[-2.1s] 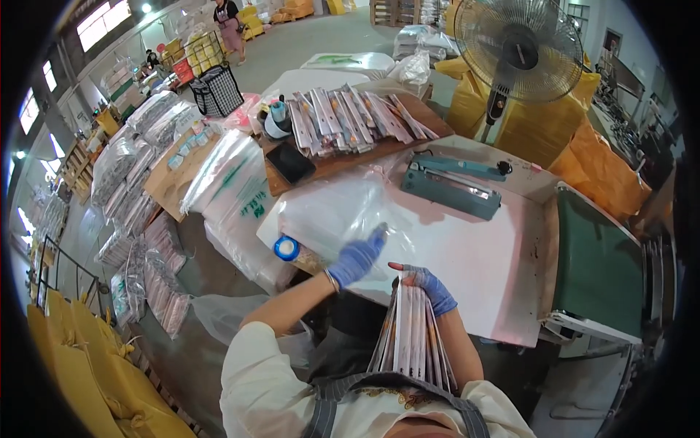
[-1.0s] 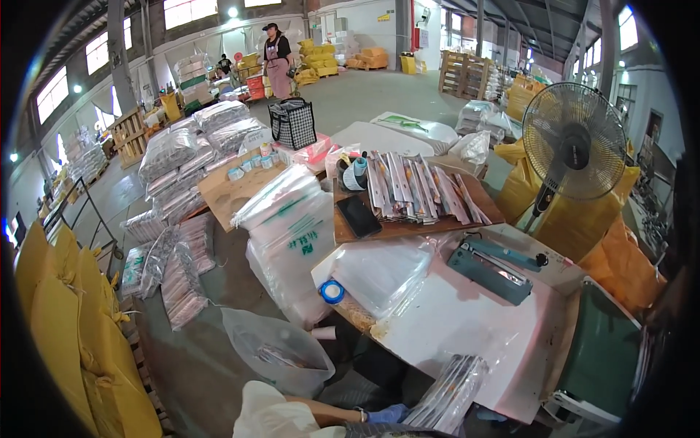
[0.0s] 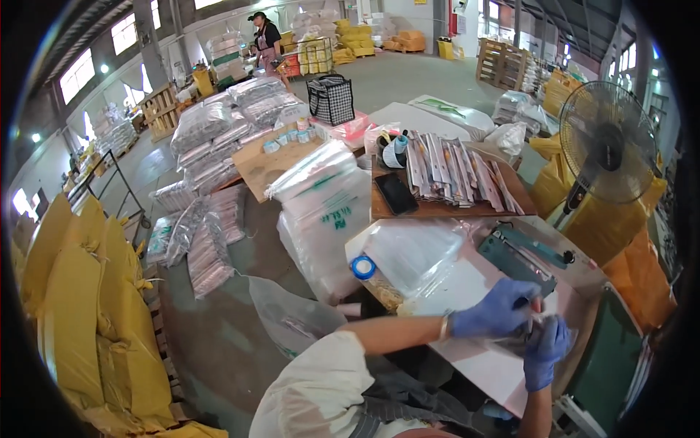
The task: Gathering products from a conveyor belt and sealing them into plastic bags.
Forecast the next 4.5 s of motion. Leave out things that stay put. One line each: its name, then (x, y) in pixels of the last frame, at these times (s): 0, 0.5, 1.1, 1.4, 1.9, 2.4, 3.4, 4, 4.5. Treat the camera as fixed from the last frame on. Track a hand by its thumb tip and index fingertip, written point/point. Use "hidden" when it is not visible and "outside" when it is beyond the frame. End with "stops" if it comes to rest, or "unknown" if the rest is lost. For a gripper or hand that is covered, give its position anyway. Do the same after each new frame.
bundle of long printed packets: (523, 332) (499, 349) (480, 291) (493, 307) (462, 307) (472, 302) (469, 296) stops
bundle of long printed packets: (632, 364) (632, 364) (632, 364) (632, 364) (632, 364) (632, 364) (632, 364) (632, 364) (593, 363)
clear plastic bag: (525, 326) (503, 344) (481, 288) (494, 304) (463, 304) (475, 298) (470, 295) stops
clear plastic bag: hidden hidden hidden hidden (414, 256) (445, 248) (470, 272) stops
teal heat sealer: (520, 260) (518, 260) (497, 244) (512, 263) stops
left hand: (531, 319)/(536, 306) (529, 326)/(524, 310) (467, 276)/(462, 279) (426, 341)/(427, 334) (416, 247)/(409, 249) (435, 280)/(436, 269) (455, 357)/(480, 353) (539, 322)/(542, 309) (545, 325)/(548, 311)
right hand: (532, 324)/(544, 311) (573, 252)/(572, 251) (546, 248)/(545, 244) (559, 265)/(558, 262) (456, 321)/(466, 307) (450, 302)/(453, 303) (507, 398)/(521, 392) (507, 396)/(523, 390) unknown

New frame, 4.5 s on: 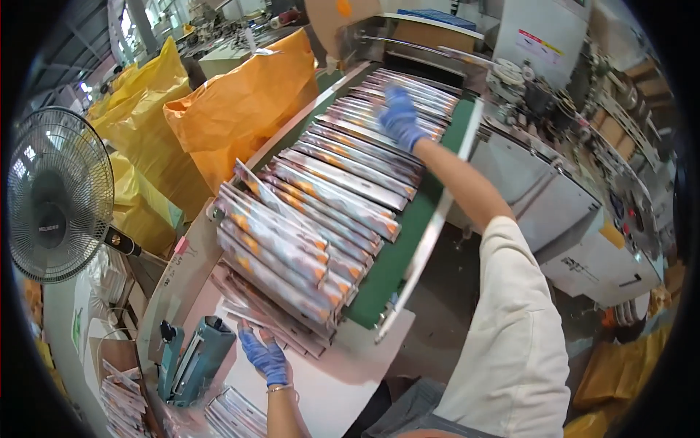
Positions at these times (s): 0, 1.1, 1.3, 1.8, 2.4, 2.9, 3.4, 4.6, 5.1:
bundle of long printed packets: (328, 208) (267, 329) (274, 331) (221, 378) outside outside outside outside outside
left hand: (263, 332)/(244, 323) (236, 299)/(235, 300) (251, 304)/(236, 311) (267, 407)/(207, 364) outside/(223, 422) outside outside outside outside
right hand: (375, 107)/(383, 93) (247, 291)/(259, 272) (253, 288)/(270, 266) (257, 399)/(234, 354) outside/(221, 428) outside outside outside outside

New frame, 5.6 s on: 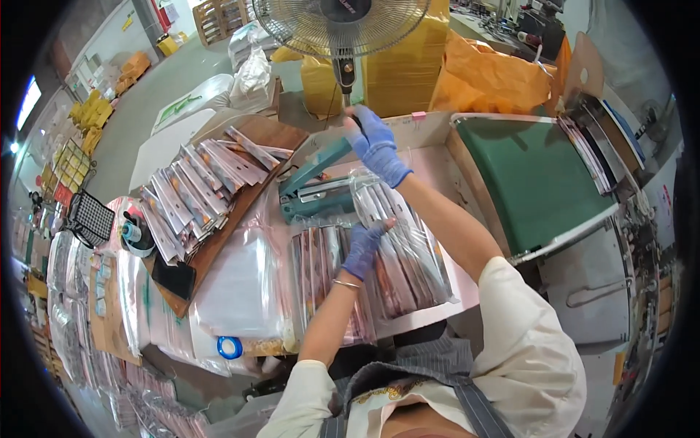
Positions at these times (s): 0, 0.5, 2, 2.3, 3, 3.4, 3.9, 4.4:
bundle of long printed packets: (324, 279) (324, 279) (268, 437) outside (281, 420) hidden hidden hidden
bundle of long printed packets: (402, 250) (343, 257) (259, 419) (248, 428) (286, 409) hidden hidden hidden
clear plastic bag: (324, 279) (324, 279) (264, 437) outside (281, 420) hidden hidden hidden
clear plastic bag: (399, 243) (345, 252) (256, 412) (247, 419) (290, 405) hidden hidden hidden
teal heat sealer: (323, 188) (344, 186) stops
large translucent plastic sack: (257, 416) (257, 416) (257, 416) (257, 416) (270, 420) outside outside outside
left hand: (394, 221)/(387, 213) (340, 262)/(292, 233) (259, 428)/(254, 416) (220, 435)/(221, 420) (294, 418)/(291, 409) (307, 421)/(302, 412) (284, 354)/(284, 352) (289, 308)/(288, 307)
right hand: (359, 120)/(361, 116) (392, 151)/(388, 147) (285, 433)/(259, 414) (277, 431)/(254, 414) (332, 390)/(317, 368) (306, 435)/(309, 436) (312, 395)/(309, 396) (308, 312)/(314, 317)

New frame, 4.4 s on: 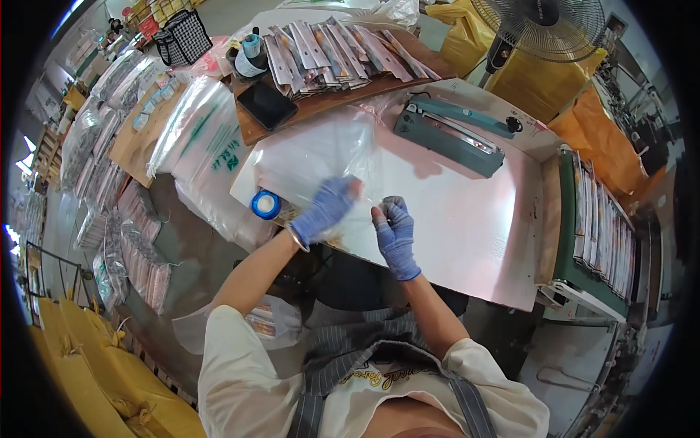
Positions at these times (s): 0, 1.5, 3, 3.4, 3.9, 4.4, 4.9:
bundle of long printed packets: (602, 228) (602, 228) (573, 233) (522, 203) (486, 220) (497, 216) (486, 215)
clear plastic bag: (334, 164) (365, 167) stops
left hand: (366, 193)/(359, 195) (564, 214)/(581, 254) (511, 215)/(511, 191) (519, 177)/(507, 171) (504, 215)/(492, 201) (454, 266)/(499, 223) (486, 246)/(495, 190)
right hand: (378, 209)/(378, 217) (612, 268)/(614, 265) (617, 257)/(617, 258) (553, 206)/(557, 207) (507, 214)/(493, 212) (480, 265)/(513, 216) (492, 237)/(525, 187)

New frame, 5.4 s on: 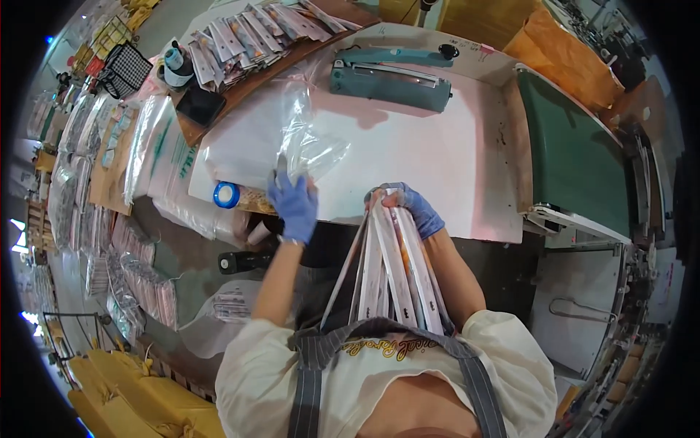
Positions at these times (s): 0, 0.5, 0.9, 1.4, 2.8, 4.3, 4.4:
bundle of long printed packets: (394, 268) (360, 267) (390, 261) (411, 105) (377, 138) (344, 164) (340, 167)
clear plastic bag: (306, 142) (318, 152) (390, 215) (407, 111) (377, 135) (345, 160) (341, 163)
clear plastic bag: hidden hidden hidden hidden (267, 130) (279, 139) (278, 143)
left hand: (304, 182)/(300, 166) (302, 215)/(317, 210) (364, 254)/(379, 254) (335, 98)/(344, 83) (357, 120)/(359, 119) (305, 176)/(306, 147) (303, 183)/(304, 154)
right hand: (393, 203)/(378, 206) (332, 196)/(324, 181) (410, 242)/(404, 233) (461, 130)/(465, 118) (446, 69)/(443, 66) (330, 163)/(343, 132) (331, 149)/(347, 111)

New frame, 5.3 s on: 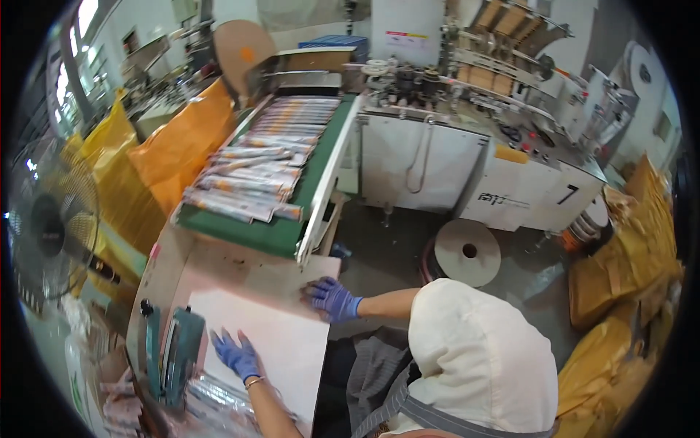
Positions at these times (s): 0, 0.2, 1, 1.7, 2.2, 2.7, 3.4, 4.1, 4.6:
bundle of long printed packets: (262, 164) (262, 164) (262, 164) (254, 177) (251, 184) (233, 282) (234, 353) (292, 436) outside
left hand: (240, 331)/(219, 327) (235, 330)/(221, 327) (234, 331)/(220, 327) (256, 286)/(234, 286) (244, 278)/(227, 280) (224, 269)/(208, 301) (325, 364)/(248, 352) (292, 377)/(260, 357) outside
right hand: (323, 310)/(304, 299) (323, 311)/(302, 299) (322, 315)/(301, 302) (307, 106)/(318, 94) (288, 138)/(290, 137) (224, 250)/(238, 232) (303, 352)/(264, 322) (266, 376)/(234, 367) (293, 405)/(297, 414)

